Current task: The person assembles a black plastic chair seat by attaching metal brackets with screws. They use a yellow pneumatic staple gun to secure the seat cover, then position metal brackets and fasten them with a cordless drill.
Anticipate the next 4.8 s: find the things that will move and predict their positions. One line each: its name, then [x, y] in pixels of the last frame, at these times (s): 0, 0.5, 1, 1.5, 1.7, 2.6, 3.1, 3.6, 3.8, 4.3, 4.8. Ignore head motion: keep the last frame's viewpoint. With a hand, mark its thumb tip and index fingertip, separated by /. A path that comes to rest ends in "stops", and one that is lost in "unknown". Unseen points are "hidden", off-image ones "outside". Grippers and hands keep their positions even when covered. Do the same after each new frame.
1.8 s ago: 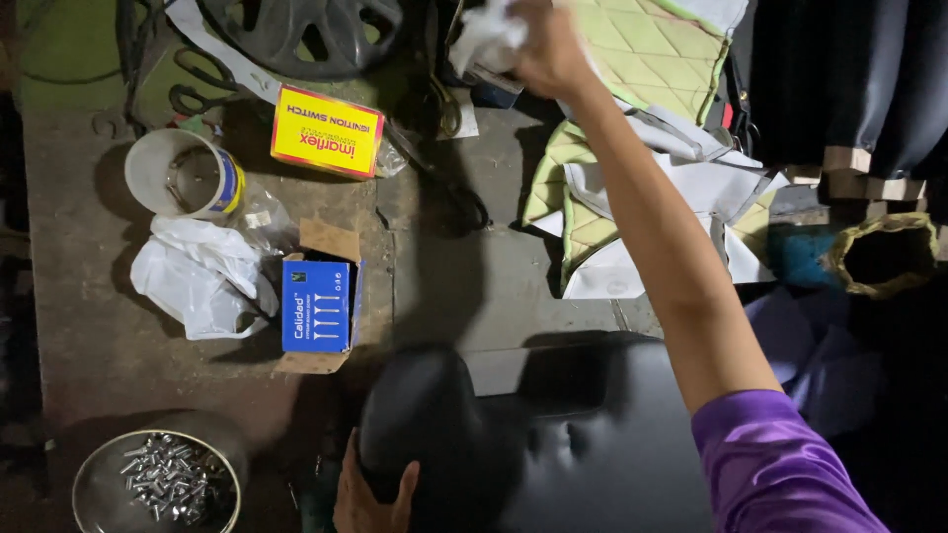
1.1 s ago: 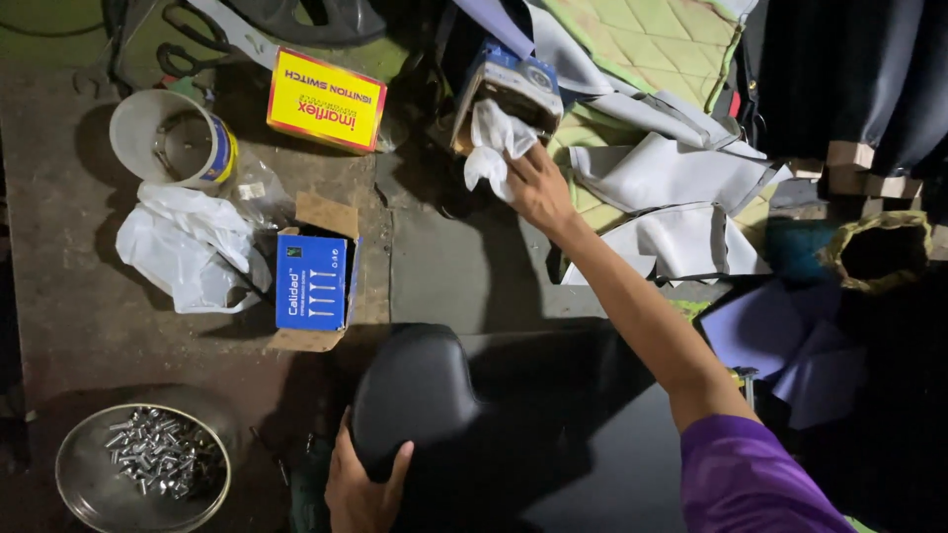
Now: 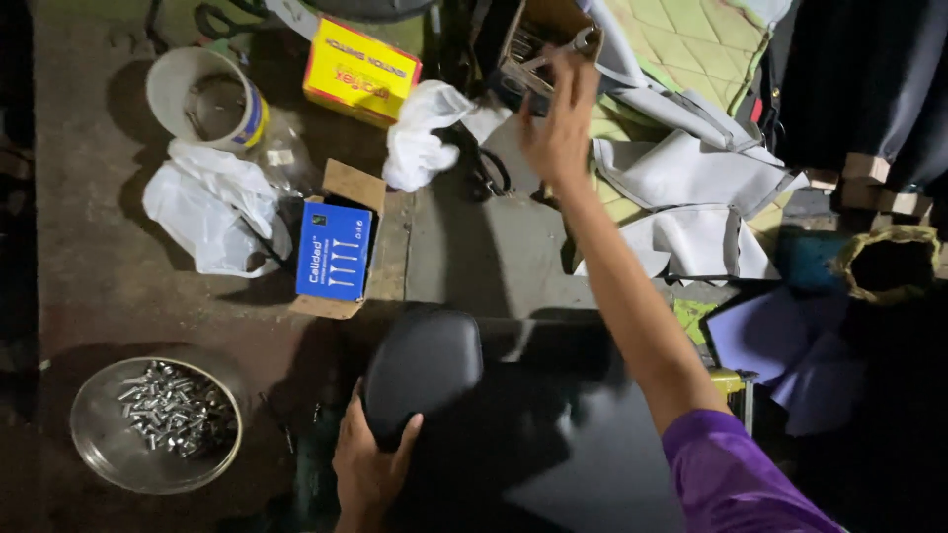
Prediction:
small open cardboard box of brackets: [542, 56] [547, 173] [505, 259] stops
black padded chair seat: [518, 429] [526, 436] [531, 433] [524, 431] [526, 432] [532, 442] [527, 450] stops
shiny metal bracket: hidden hidden hidden hidden hidden [521, 297] [530, 429] outside outside outside outside
shiny metal bracket: hidden hidden hidden hidden hidden [532, 286] [540, 412] outside outside [613, 521] outside
shiny metal bracket: hidden hidden hidden hidden hidden hidden [474, 452] outside outside [506, 438] hidden
small silver wrench: [551, 53] [562, 161] [513, 267] hidden hidden hidden hidden hidden hidden hidden hidden
left hand: [417, 417]/[358, 382] [417, 417]/[359, 382] [426, 412]/[366, 378] [422, 413]/[364, 379] [423, 415]/[364, 379] [413, 421]/[361, 391] [486, 468]/[495, 486] outside outside [524, 449]/[508, 422] [569, 386]/[569, 378]
right hand: [528, 99]/[535, 69] [550, 211]/[545, 217] [516, 258]/[516, 251] [542, 222]/[545, 220] [519, 245]/[512, 245] [532, 296]/[534, 297] [546, 430]/[546, 437] outside outside outside outside

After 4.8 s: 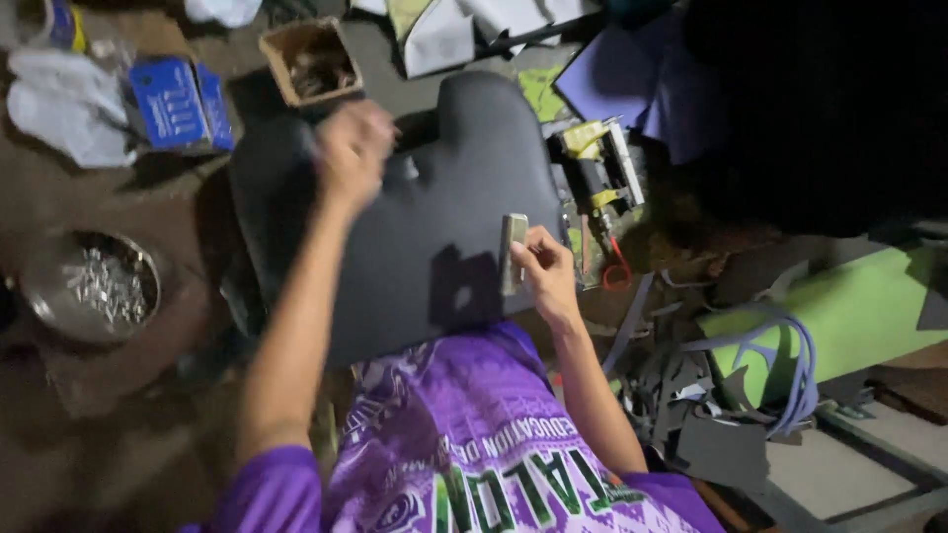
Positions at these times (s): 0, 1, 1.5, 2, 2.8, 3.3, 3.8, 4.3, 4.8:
shiny metal bracket: [512, 252] [373, 287] [358, 297] stops
shiny metal bracket: [518, 249] [425, 278] [416, 274] stops
small clear plastic bag: hidden hidden hidden hidden hidden hidden hidden [201, 293] [221, 289]
left hand: [378, 121]/[383, 120] [371, 300]/[363, 286] [181, 302]/[183, 293] [124, 286]/[112, 277] [93, 233]/[74, 230] unknown
right hand: [512, 243]/[521, 259] [432, 260]/[423, 256] [472, 271]/[464, 255] [465, 272]/[457, 257] [459, 270]/[450, 255] [456, 279]/[453, 265] [443, 264]/[444, 264] [171, 317]/[166, 316] [191, 320]/[199, 337]

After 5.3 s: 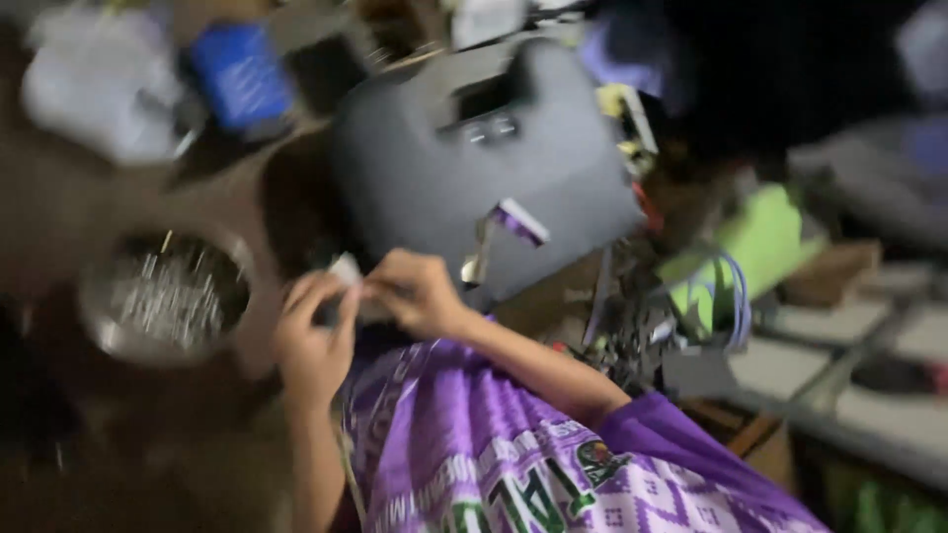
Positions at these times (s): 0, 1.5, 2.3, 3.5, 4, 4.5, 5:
small clear plastic bag: [347, 272] [332, 264] [333, 258] [326, 264] [333, 265] [314, 278] [316, 274]
left hand: [348, 285]/[343, 286] [339, 282]/[329, 277] [348, 279]/[344, 277] [342, 278]/[317, 281] [349, 286]/[323, 279] [343, 288]/[331, 287] [331, 288]/[330, 286]
right hand: [363, 290]/[365, 288] [342, 290]/[340, 288] [359, 284]/[354, 284] [345, 296]/[352, 293] [354, 288]/[354, 290] [353, 278]/[350, 275] [362, 278]/[353, 277]

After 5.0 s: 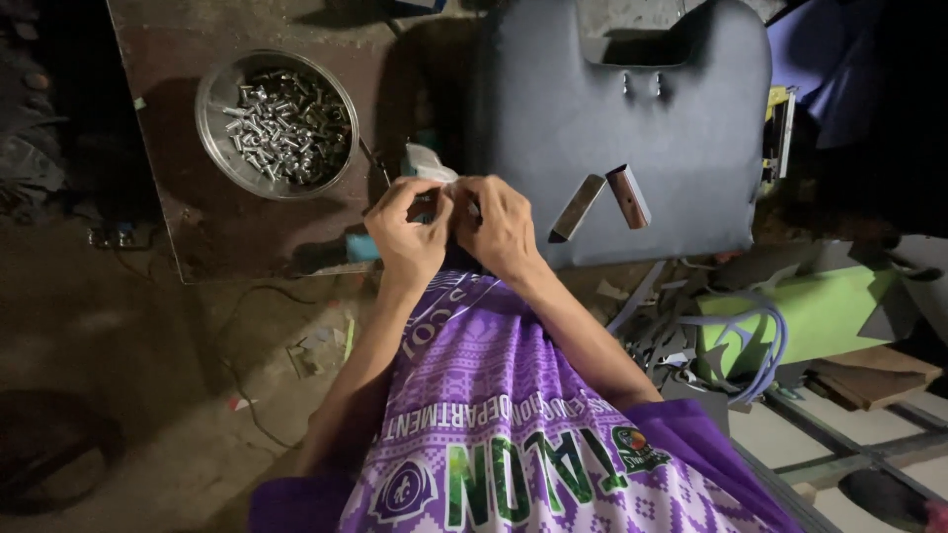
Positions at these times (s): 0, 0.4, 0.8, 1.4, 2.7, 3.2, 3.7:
small clear plastic bag: [430, 166] [444, 176] [438, 185] [479, 179] [445, 156] [405, 66] [409, 44]
left hand: [438, 185]/[440, 182] [428, 195]/[431, 189] [418, 203]/[406, 182] [428, 173]/[443, 176] [421, 149]/[435, 171] [421, 87]/[375, 51] [433, 85]/[433, 65]
right hand: [469, 189]/[463, 183] [463, 195]/[455, 201] [469, 191]/[464, 203] [494, 202]/[512, 208] [456, 163]/[448, 159] [422, 72]/[419, 61] [466, 83]/[469, 85]

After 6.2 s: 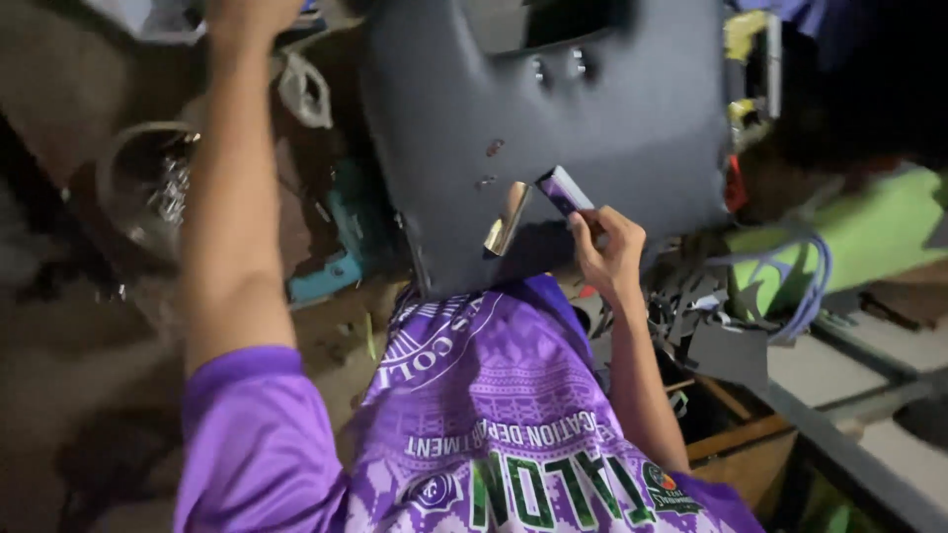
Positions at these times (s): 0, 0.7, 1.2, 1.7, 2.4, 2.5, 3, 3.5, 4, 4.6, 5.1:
shiny metal bracket: [507, 219] [507, 219] [507, 219] [513, 212] [429, 266] [428, 268] [428, 255] [428, 252] [432, 250] [420, 247] [450, 285]
right hand: [575, 214]/[577, 224] [558, 206]/[558, 218] [489, 288]/[488, 295] [496, 226]/[533, 218] [432, 281]/[429, 271] [436, 285]/[431, 275] [440, 270]/[439, 262] [422, 280]/[424, 256] [430, 295]/[445, 260] [409, 275]/[411, 232] [465, 277]/[477, 242]

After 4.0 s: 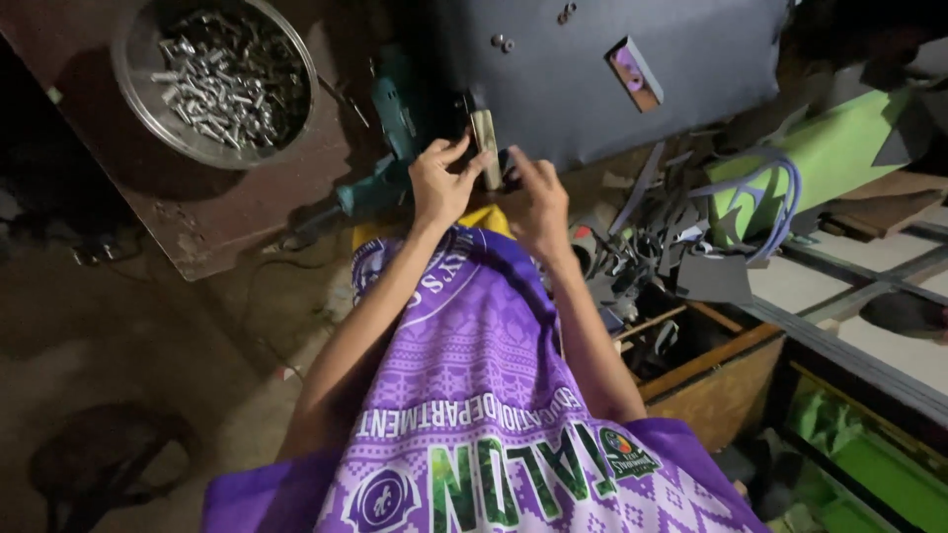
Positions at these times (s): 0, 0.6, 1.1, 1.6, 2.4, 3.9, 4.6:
shiny metal bracket: [484, 148] [483, 135] [524, 170] [662, 152] [790, 86] [660, 68] outside
shiny metal bracket: [634, 74] [634, 74] [634, 74] [634, 74] [634, 74] [592, 99] [565, 55]
left hand: [490, 155]/[470, 133] [485, 175]/[480, 159] [486, 194]/[494, 161] [667, 134]/[678, 97] [792, 67]/[801, 38] [590, 73]/[579, 73] outside/[568, 0]
right hand: [488, 196]/[510, 149] [480, 161]/[485, 107] [544, 156]/[557, 113] [660, 192]/[680, 165] [810, 111]/[823, 88] [702, 71]/[705, 50] outside

